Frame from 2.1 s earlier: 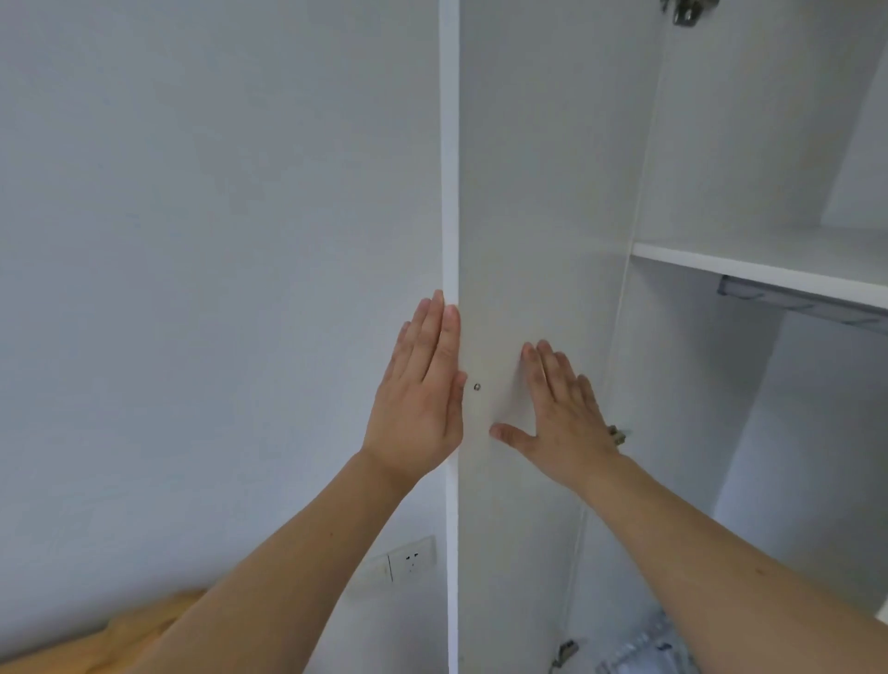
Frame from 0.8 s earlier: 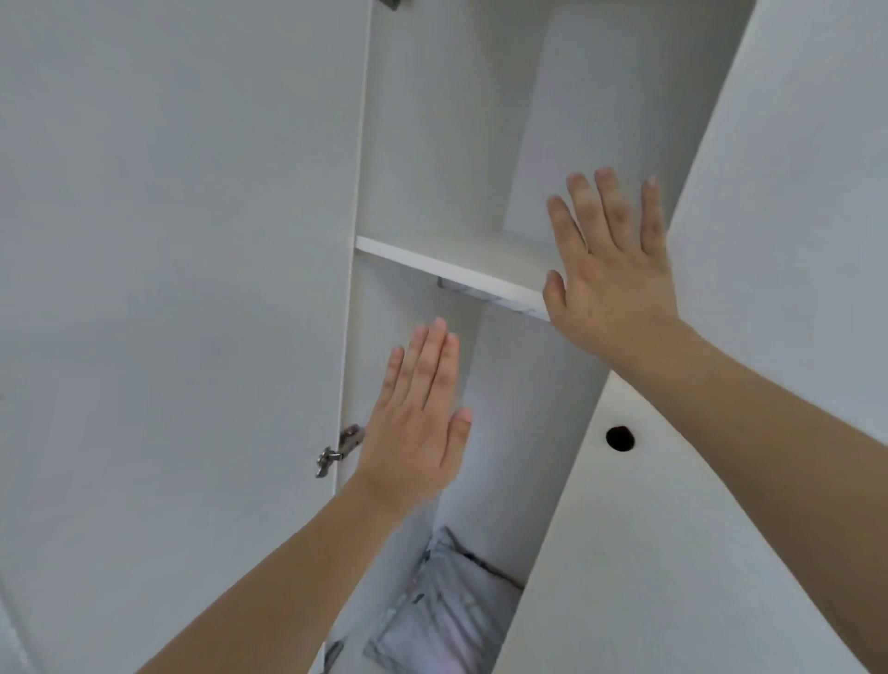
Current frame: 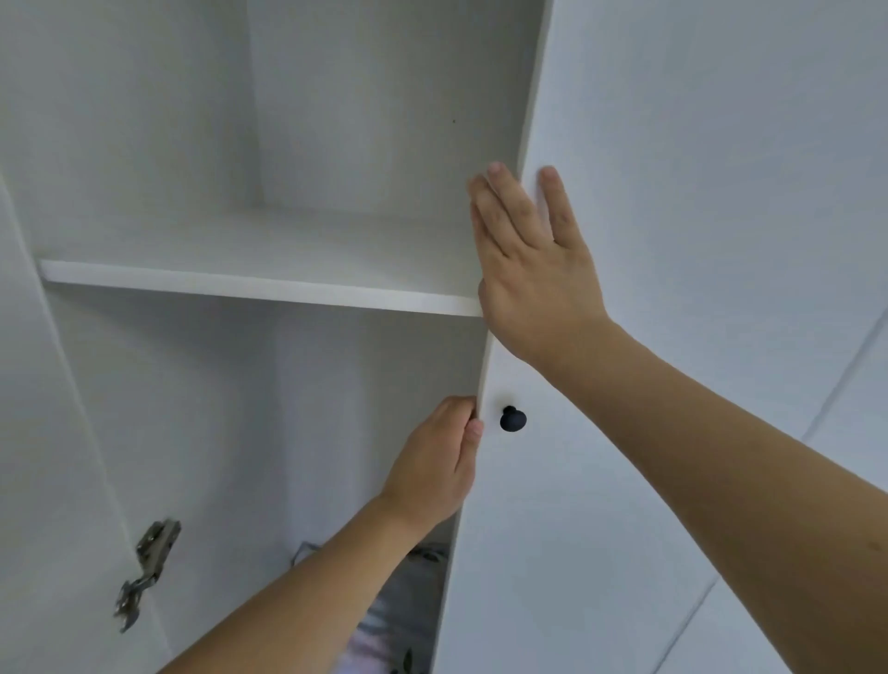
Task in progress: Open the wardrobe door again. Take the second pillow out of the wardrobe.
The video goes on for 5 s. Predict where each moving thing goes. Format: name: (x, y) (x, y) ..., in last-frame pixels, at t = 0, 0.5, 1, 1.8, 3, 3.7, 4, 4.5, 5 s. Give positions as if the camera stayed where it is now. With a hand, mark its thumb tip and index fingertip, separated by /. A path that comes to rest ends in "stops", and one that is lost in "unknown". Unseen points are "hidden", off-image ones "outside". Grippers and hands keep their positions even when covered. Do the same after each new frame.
white wardrobe door with black knob (right-hinged): (680, 292) (845, 365) outside outside (711, 663) stops
left hand: (475, 415)/(485, 414) (572, 556)/(558, 576) outside outside (405, 553)/(376, 509) outside/(374, 643) outside/(366, 635) outside/(367, 632) outside/(367, 656)
right hand: (505, 246)/(492, 193) (651, 324)/(624, 217) outside unknown

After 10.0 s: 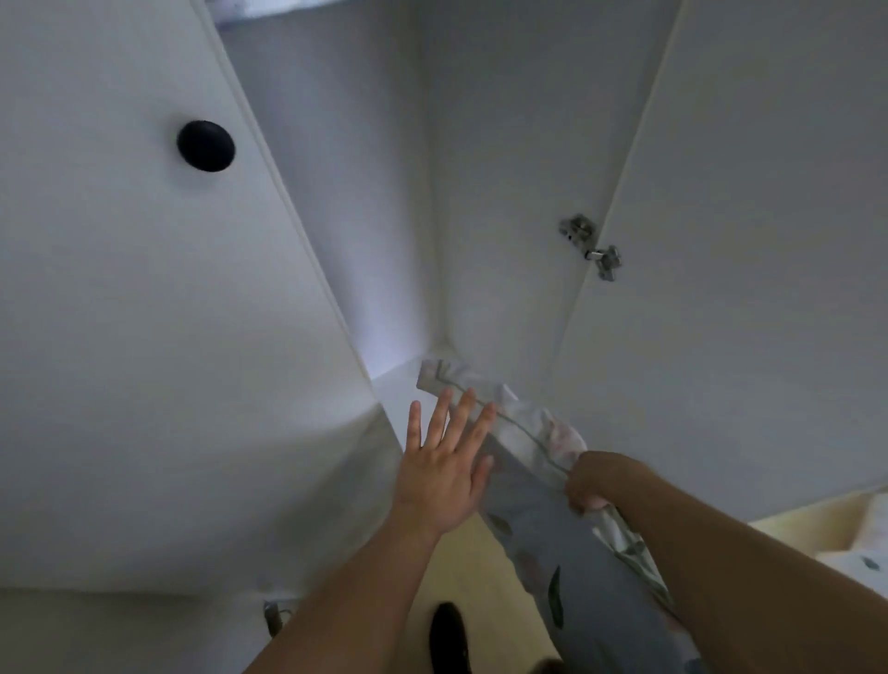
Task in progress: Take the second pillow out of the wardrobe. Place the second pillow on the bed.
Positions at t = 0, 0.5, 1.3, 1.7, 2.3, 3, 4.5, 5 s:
white wardrobe door with black knob (right-hinged): (742, 278) (742, 278) (603, 244) (542, 229) (448, 174) (450, 173) hidden hidden
floral pillow: (562, 535) outside outside (770, 665) (582, 553) (568, 527) outside outside
left hand: (490, 454)/(486, 402) (781, 540)/(823, 487) unknown
right hand: (573, 504)/(580, 490) (864, 660)/(867, 638) outside (815, 669)/(819, 629) (609, 539)/(614, 491) (612, 506)/(604, 492) outside outside

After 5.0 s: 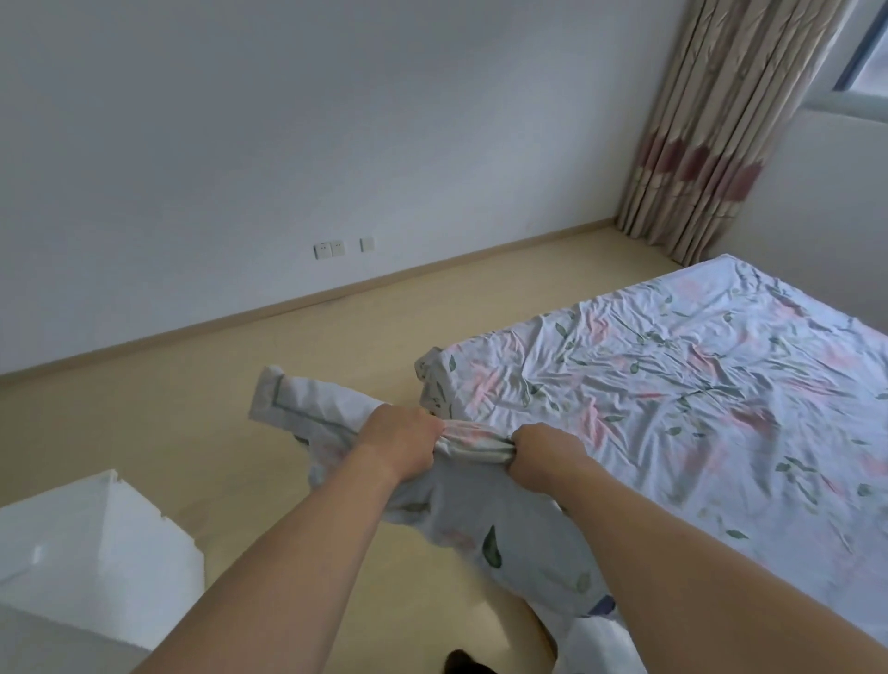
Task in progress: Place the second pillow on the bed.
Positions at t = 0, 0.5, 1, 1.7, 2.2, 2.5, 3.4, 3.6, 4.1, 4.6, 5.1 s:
floral pillow: (472, 493) (396, 339) (366, 259) (388, 208) (448, 183) (488, 179) (604, 154) (625, 148) (664, 145) (705, 141) (763, 143)
left hand: (422, 436)/(427, 434) (366, 301)/(371, 305) (344, 231)/(347, 236) (375, 186)/(379, 191) (446, 164)/(449, 170) (487, 162)/(490, 167) (601, 141)/(604, 146) (621, 137)/(623, 142) (662, 136)/(663, 140) (703, 131)/(705, 136) (763, 135)/(763, 138)
right hand: (519, 456)/(520, 462) (433, 316)/(433, 322) (394, 244)/(393, 249) (409, 198)/(410, 204) (470, 180)/(468, 185) (509, 176)/(508, 181) (622, 152)/(620, 156) (643, 147)/(640, 148) (682, 144)/(680, 145) (722, 139)/(720, 142) (780, 144)/(779, 143)

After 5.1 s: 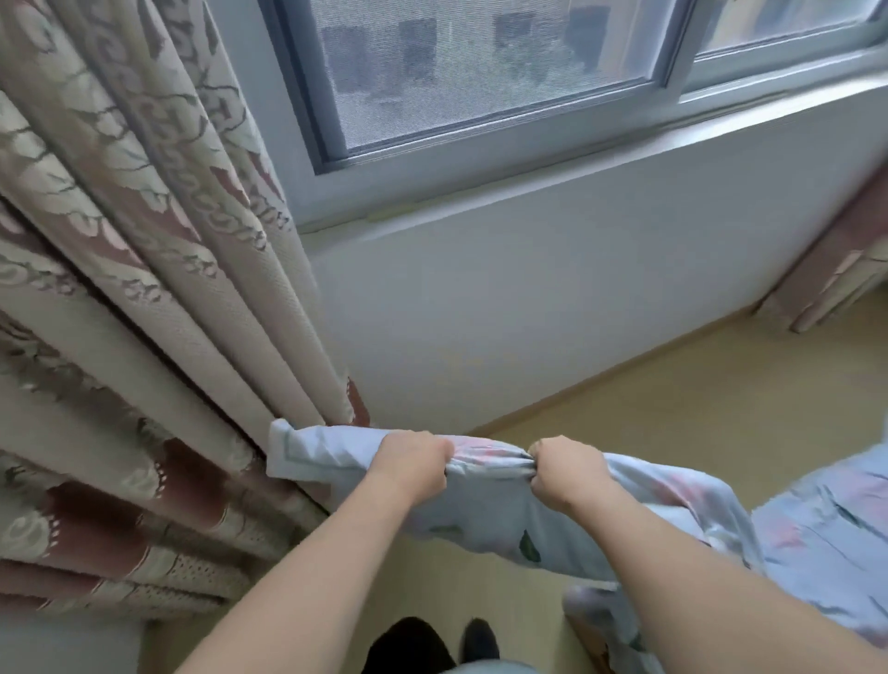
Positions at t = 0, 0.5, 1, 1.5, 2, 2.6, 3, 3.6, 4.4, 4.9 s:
floral pillow: (497, 503) (583, 382) (710, 339) (878, 306) outside outside outside outside outside outside
left hand: (432, 462)/(437, 466) (549, 337)/(549, 344) (698, 291)/(698, 301) (862, 266)/(856, 275) outside outside outside outside outside outside
right hand: (547, 471)/(541, 474) (643, 373)/(633, 372) (780, 349)/(768, 349) outside outside outside outside outside outside outside

